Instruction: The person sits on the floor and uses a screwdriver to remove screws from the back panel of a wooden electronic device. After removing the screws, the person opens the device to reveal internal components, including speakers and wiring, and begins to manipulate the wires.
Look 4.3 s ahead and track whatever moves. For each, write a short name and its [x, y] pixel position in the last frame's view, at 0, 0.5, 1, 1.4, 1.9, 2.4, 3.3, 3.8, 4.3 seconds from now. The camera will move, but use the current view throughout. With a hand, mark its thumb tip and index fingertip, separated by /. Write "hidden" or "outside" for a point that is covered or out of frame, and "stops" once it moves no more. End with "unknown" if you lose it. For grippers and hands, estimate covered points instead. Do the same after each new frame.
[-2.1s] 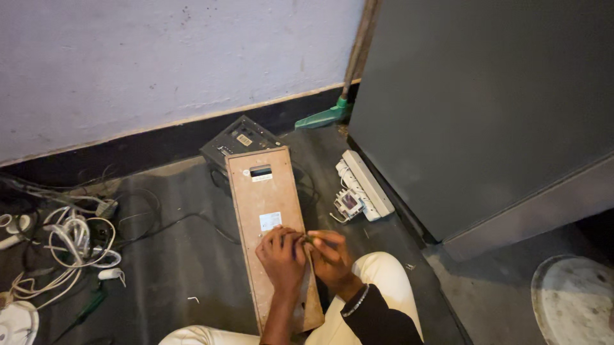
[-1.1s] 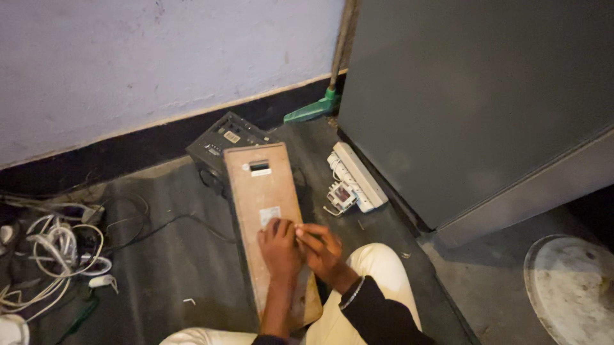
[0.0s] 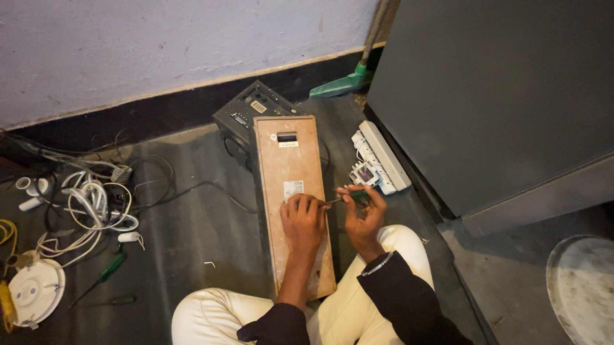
right hand: [346, 197]/[363, 187] [346, 199]/[365, 190] [354, 202]/[377, 192] [356, 201]/[378, 191] [353, 202]/[375, 192] [349, 204]/[364, 195] [351, 203]/[366, 195] [351, 205]/[362, 198] [350, 204]/[368, 203]

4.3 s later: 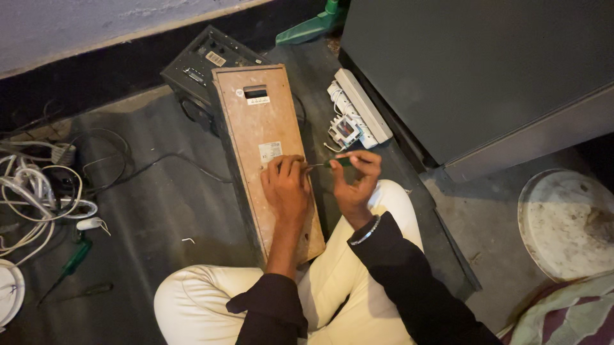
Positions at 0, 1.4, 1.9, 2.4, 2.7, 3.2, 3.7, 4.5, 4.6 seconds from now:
long wooden speaker box: [269, 165] [268, 169] [253, 178] [250, 180] [257, 177] [252, 178] stops
green-handled screwdriver: [332, 163] [320, 172] [299, 181] [289, 185] [290, 184] [294, 184] [293, 186] [293, 188] [291, 191]
left hand: [306, 168]/[303, 161] [304, 173]/[298, 161] [286, 183]/[283, 178] [281, 184]/[278, 180] [290, 183]/[284, 175] [285, 184]/[282, 178] [282, 184]/[277, 182] stops
right hand: [334, 162]/[353, 160] [317, 174]/[326, 164] [304, 185]/[314, 180] [295, 186]/[303, 182] [292, 191]/[292, 187] [297, 187]/[310, 181] [296, 188]/[312, 181] [289, 205]/[302, 192] [291, 198]/[299, 195]

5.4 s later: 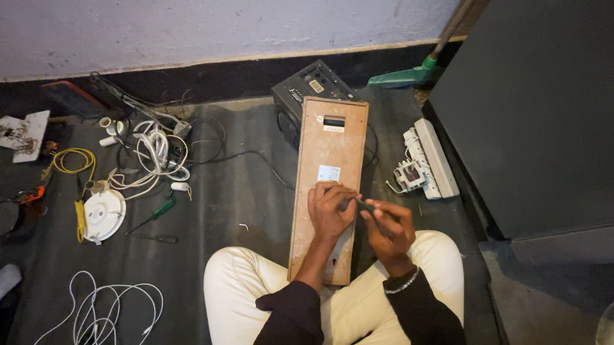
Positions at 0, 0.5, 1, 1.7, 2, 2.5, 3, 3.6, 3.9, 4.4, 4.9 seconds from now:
long wooden speaker box: [328, 190] [328, 189] [324, 190] [323, 190] [325, 190] [334, 190] [335, 190] [333, 188] [328, 188] [310, 186] [304, 197]
green-handled screwdriver: [366, 205] [371, 202] [377, 202] [372, 206] [374, 205] [377, 201] [379, 203] [376, 203] [374, 204] [362, 195] [322, 175]
small screw: hidden hidden hidden hidden [345, 193] [308, 190] [274, 205] hidden hidden hidden hidden
left hand: [354, 199]/[355, 195] [352, 199]/[352, 196] [354, 202]/[347, 195] [353, 200]/[346, 199] [343, 196]/[341, 192] [306, 192]/[307, 190] [271, 206]/[267, 203] [267, 211]/[261, 208] [291, 202]/[290, 187] [301, 215]/[275, 191] [300, 212]/[281, 210]
right hand: [362, 212]/[378, 209] [377, 209]/[385, 206] [370, 192]/[375, 181] [356, 200]/[356, 196] [356, 198]/[357, 196] [361, 193]/[363, 190] [362, 195]/[365, 191] [359, 196]/[362, 191] [353, 201]/[359, 190] [342, 190]/[343, 183] [316, 174]/[313, 163]

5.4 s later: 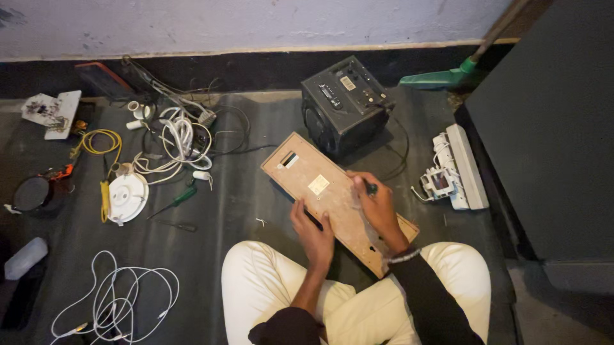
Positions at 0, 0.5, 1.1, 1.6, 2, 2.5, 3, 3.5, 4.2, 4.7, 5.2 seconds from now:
long wooden speaker box: [336, 202] [338, 203] [342, 197] [342, 200] [339, 197] [348, 201] [350, 210] stops
green-handled screwdriver: [369, 188] [379, 198] [349, 206] [343, 217] [344, 219] [369, 217] [371, 203] [362, 196] [359, 190] [347, 190] [336, 186]
left hand: [326, 216]/[301, 201] [310, 194]/[293, 181] [336, 180]/[338, 158] [338, 181]/[336, 159] [336, 178]/[333, 158] [338, 187]/[329, 165] [335, 199]/[325, 178] [336, 201]/[330, 187] [338, 205]/[335, 192] [339, 205]/[334, 192] [339, 197]/[334, 189]
right hand: [357, 180]/[351, 178] [373, 194]/[373, 193] [355, 216]/[354, 209] [334, 249]/[344, 209] [348, 239]/[344, 207] [379, 236]/[363, 210] [366, 218]/[379, 197] [358, 200]/[359, 191] [356, 191]/[356, 186] [349, 196]/[346, 186] [339, 193]/[336, 178]

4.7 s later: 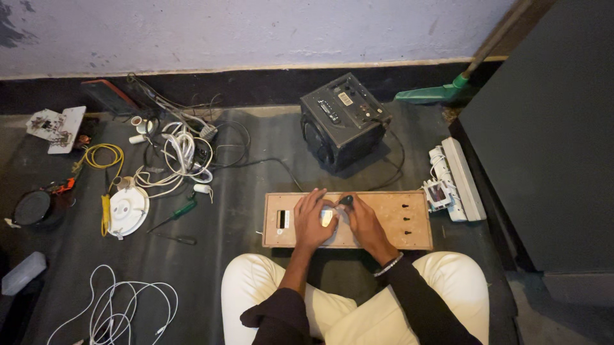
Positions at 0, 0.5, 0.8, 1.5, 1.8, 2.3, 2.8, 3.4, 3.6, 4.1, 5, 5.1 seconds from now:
green-handled screwdriver: [344, 202] [333, 198] [325, 195] [331, 196] [335, 193] [336, 195] stops
left hand: [336, 217]/[332, 205] [336, 210]/[332, 202] [331, 207]/[328, 198] [332, 210]/[330, 201] [333, 206]/[333, 199] stops
right hand: [347, 208]/[343, 198] [336, 205]/[334, 190] [335, 204]/[333, 184] [334, 201]/[329, 188] [336, 199]/[336, 191] [339, 197]/[332, 186] [337, 197]/[334, 188] [340, 194]/[334, 187] [338, 197]/[333, 188] [341, 195]/[337, 185] [338, 199]/[343, 191] [339, 199]/[342, 190]

